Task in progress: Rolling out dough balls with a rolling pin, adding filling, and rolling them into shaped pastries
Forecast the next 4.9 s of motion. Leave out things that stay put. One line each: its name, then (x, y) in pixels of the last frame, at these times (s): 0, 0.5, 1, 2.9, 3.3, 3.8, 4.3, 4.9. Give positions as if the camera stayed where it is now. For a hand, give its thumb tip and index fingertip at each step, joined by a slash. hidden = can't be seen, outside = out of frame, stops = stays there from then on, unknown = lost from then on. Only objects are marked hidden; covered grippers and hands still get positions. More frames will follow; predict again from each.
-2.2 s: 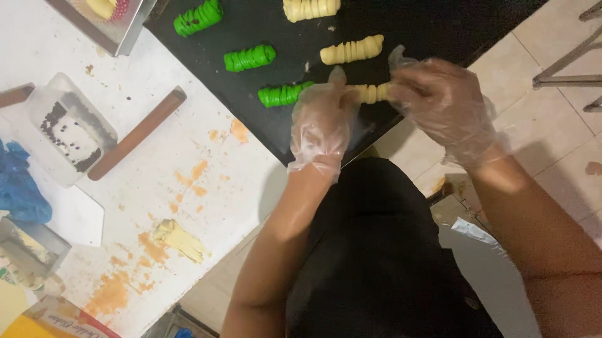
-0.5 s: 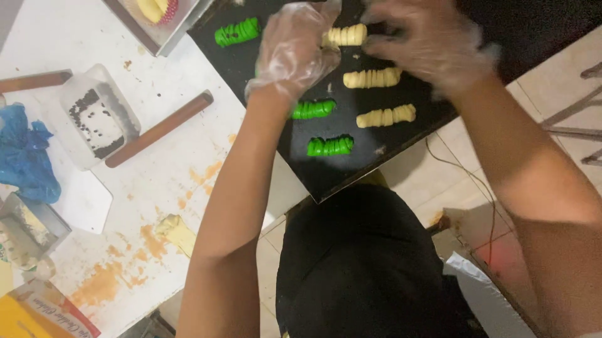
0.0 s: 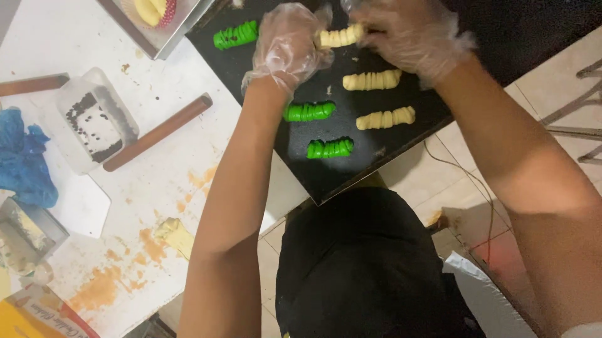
slit pale pastry dough: (177, 237) (177, 237) (177, 237) (183, 230) (156, 237) (178, 237) (169, 247) (164, 248)
left hand: (328, 50)/(327, 17) (358, 81)/(356, 82) (162, 246)/(160, 234) (177, 217)/(180, 216) (126, 236)/(135, 234) (149, 243)/(157, 228) (161, 243)/(156, 232) (134, 245)/(141, 256)
right hand: (367, 35)/(361, 16) (383, 87)/(386, 76) (436, 175)/(416, 162) (158, 231)/(165, 222) (150, 219)/(155, 213) (187, 216)/(175, 221) (157, 244)/(157, 236) (169, 236)/(167, 224)

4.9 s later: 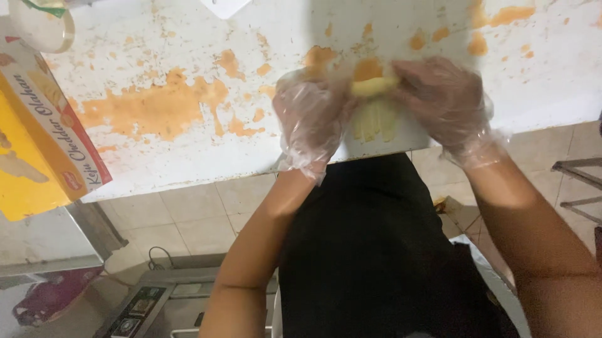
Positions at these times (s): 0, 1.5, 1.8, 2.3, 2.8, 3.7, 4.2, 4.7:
slit pale pastry dough: (374, 97) (376, 111) (375, 113) (373, 130) (379, 142) (382, 159) (384, 161) (400, 161)
left hand: (357, 66)/(344, 91) (361, 108)/(363, 86) (367, 115)/(360, 95) (360, 128)/(361, 113) (364, 141)/(362, 123) (366, 163)/(362, 133) (366, 157)/(365, 139) (368, 163)/(362, 130)
right hand: (391, 83)/(401, 64) (385, 94)/(387, 86) (392, 102)/(394, 85) (386, 119)/(388, 110) (395, 127)/(391, 123) (402, 164)/(407, 143) (392, 152)/(392, 137) (398, 159)/(409, 136)

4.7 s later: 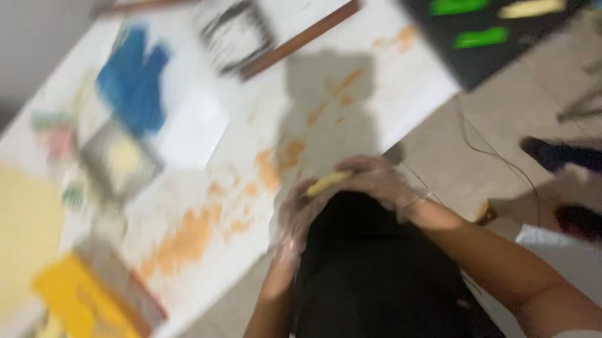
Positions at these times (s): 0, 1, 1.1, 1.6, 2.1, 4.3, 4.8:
slit pale pastry dough: (328, 182) outside outside outside outside hidden hidden
left hand: (324, 198)/(312, 180) outside outside outside outside outside outside
right hand: (342, 184)/(342, 166) outside outside outside outside (237, 219)/(235, 221) outside

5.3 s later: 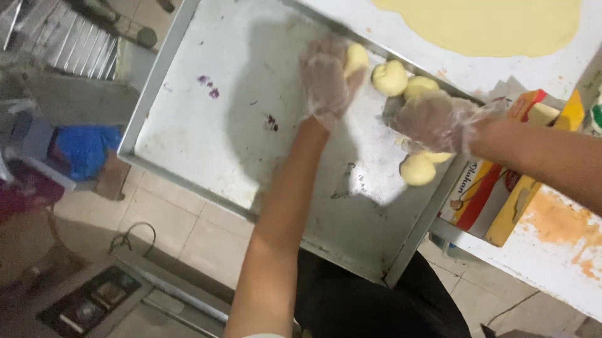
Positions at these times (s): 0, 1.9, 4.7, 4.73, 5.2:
yellow dough ball: (353, 59) hidden outside stops
left hand: (364, 68)/(341, 60) (532, 210)/(553, 183) outside outside outside
right hand: (429, 108)/(419, 99) outside outside (597, 305)/outside (537, 235)/(553, 214)

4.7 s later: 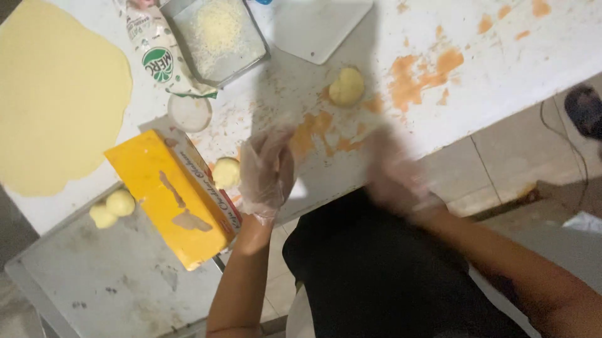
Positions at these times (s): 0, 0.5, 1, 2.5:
yellow dough ball: (158, 255) (158, 255) (158, 255) (171, 247)
left hand: (284, 152)/(294, 132) (234, 202)/(238, 188) (281, 286)/(275, 263) outside
right hand: (361, 176)/(358, 155) (290, 166)/(280, 141) (417, 174)/(408, 158) (176, 240)/(181, 236)

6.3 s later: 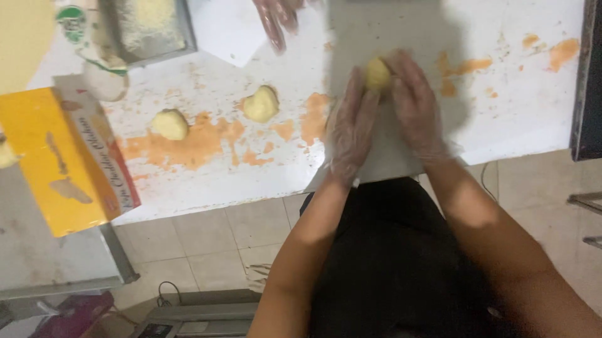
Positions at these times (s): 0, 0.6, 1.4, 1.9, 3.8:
left hand: (373, 96)/(355, 70) (375, 72)/(367, 62) (372, 114)/(359, 81) (371, 83)/(377, 57) (325, 76)/(341, 68)
right hand: (396, 81)/(401, 54) (379, 57)/(383, 50) (393, 109)/(391, 79) (385, 91)/(379, 67) (418, 73)/(415, 59)

